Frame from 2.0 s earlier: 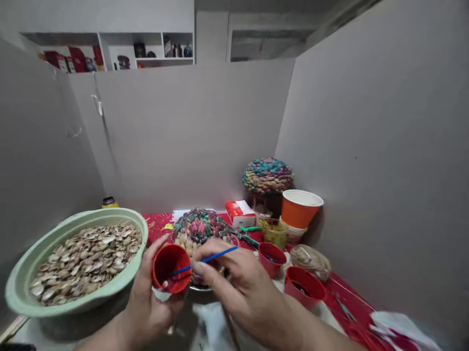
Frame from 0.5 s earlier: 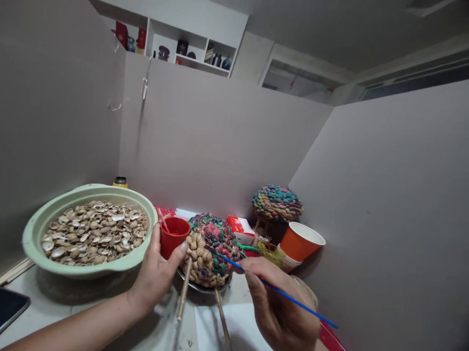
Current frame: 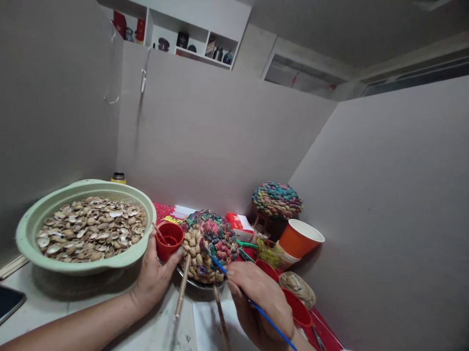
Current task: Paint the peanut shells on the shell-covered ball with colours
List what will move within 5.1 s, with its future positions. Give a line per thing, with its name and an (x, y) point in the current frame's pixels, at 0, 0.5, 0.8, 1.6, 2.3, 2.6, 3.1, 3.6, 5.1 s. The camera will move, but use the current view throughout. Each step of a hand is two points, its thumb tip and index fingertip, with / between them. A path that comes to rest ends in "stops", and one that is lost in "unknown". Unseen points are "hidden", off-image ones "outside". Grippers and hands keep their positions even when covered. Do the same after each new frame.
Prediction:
blue paintbrush: (249, 300) (244, 293) (243, 304) (246, 296) (252, 299) (246, 307) (249, 249) (242, 234) (188, 244)
right hand: (234, 283)/(222, 280) (231, 276)/(219, 274) (232, 287)/(219, 286) (234, 287)/(224, 282) (239, 284)/(228, 280) (237, 294)/(225, 295) (238, 244)/(235, 252) (232, 228)/(230, 240) (182, 243)/(179, 251)

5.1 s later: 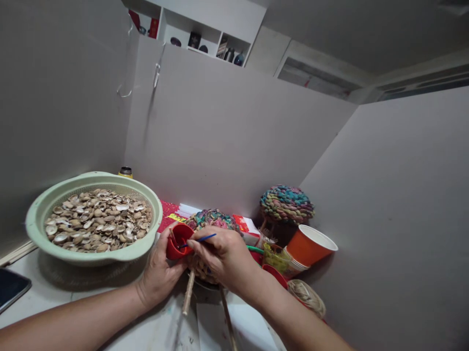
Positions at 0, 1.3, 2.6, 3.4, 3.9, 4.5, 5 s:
blue paintbrush: (196, 241) (275, 290) (292, 282) (259, 291) (261, 298) (271, 304) (223, 248)
right hand: (190, 239)/(187, 247) (254, 272)/(244, 278) (258, 267)/(255, 262) (240, 274)/(228, 274) (242, 278)/(229, 278) (248, 282)/(234, 284) (212, 244)/(205, 251)

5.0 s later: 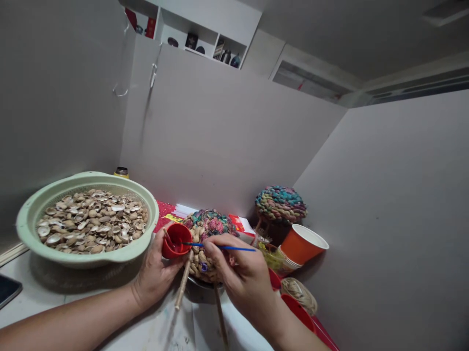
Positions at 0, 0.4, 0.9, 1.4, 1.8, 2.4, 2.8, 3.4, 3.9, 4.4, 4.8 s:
blue paintbrush: (218, 248) (191, 244) (221, 244) (295, 288) (273, 306) (266, 307) (262, 311) (254, 316) (250, 318) (252, 316) (250, 314)
left hand: (184, 252)/(174, 228) (183, 252)/(175, 228) (183, 250)/(172, 231) (179, 248)/(168, 223) (180, 247)/(169, 223) (180, 247)/(168, 224) (180, 247)/(168, 223) (179, 247)/(165, 224) (180, 247)/(167, 229) stops
right hand: (208, 244)/(201, 251) (187, 242)/(181, 253) (211, 240)/(204, 245) (263, 272)/(255, 268) (259, 293)/(248, 286) (260, 303)/(246, 293) (261, 307)/(243, 298) (247, 314)/(233, 299) (245, 316)/(230, 304) (248, 308)/(234, 303) (246, 311)/(232, 302)

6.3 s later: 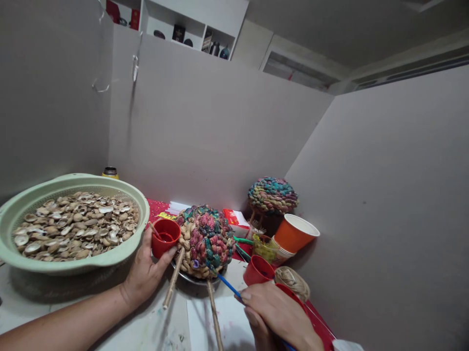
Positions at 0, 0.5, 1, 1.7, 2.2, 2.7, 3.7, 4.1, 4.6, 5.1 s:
blue paintbrush: (251, 308) (260, 309) (258, 312) (245, 313) (257, 311) (273, 303) (281, 301) (281, 302) (278, 308) (250, 314)
right hand: (254, 311)/(241, 306) (253, 295)/(243, 306) (254, 301)/(242, 307) (237, 305)/(228, 303) (256, 308)/(243, 310) (252, 285)/(250, 303) (253, 281)/(249, 296) (254, 284)/(249, 297) (252, 288)/(245, 298) (239, 304)/(229, 304)

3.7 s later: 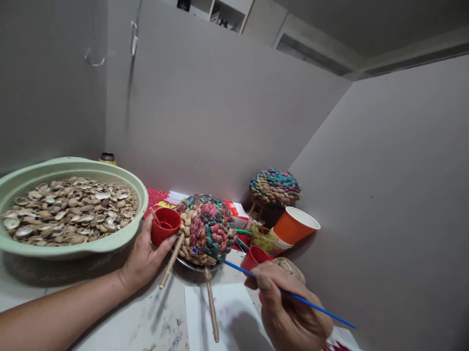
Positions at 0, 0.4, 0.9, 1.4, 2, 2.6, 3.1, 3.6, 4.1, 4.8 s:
blue paintbrush: (284, 292) (283, 292) (281, 299) (251, 304) (244, 292) (242, 298) (258, 293) (252, 299) (253, 299) (271, 281)
right hand: (254, 271)/(250, 285) (255, 274)/(249, 286) (254, 278)/(246, 287) (240, 293)/(229, 293) (238, 290)/(228, 286) (234, 290)/(226, 291) (252, 288)/(243, 281) (244, 292)/(235, 292) (248, 292)/(237, 294) (248, 264)/(245, 275)

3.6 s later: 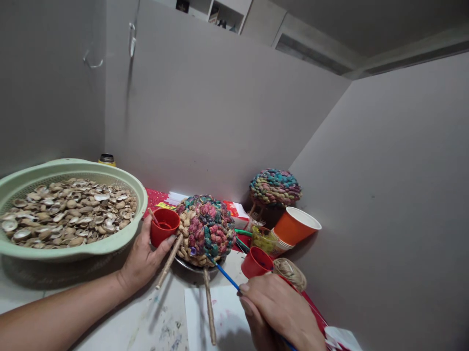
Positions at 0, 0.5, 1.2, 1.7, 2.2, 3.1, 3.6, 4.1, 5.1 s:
blue paintbrush: (251, 301) (252, 302) (271, 283) (267, 292) (244, 299) (259, 288) hidden hidden (245, 293)
right hand: (243, 295)/(234, 294) (247, 294)/(236, 296) (247, 266)/(244, 277) (244, 275)/(239, 284) (238, 292)/(227, 290) (259, 303)/(252, 289) unknown

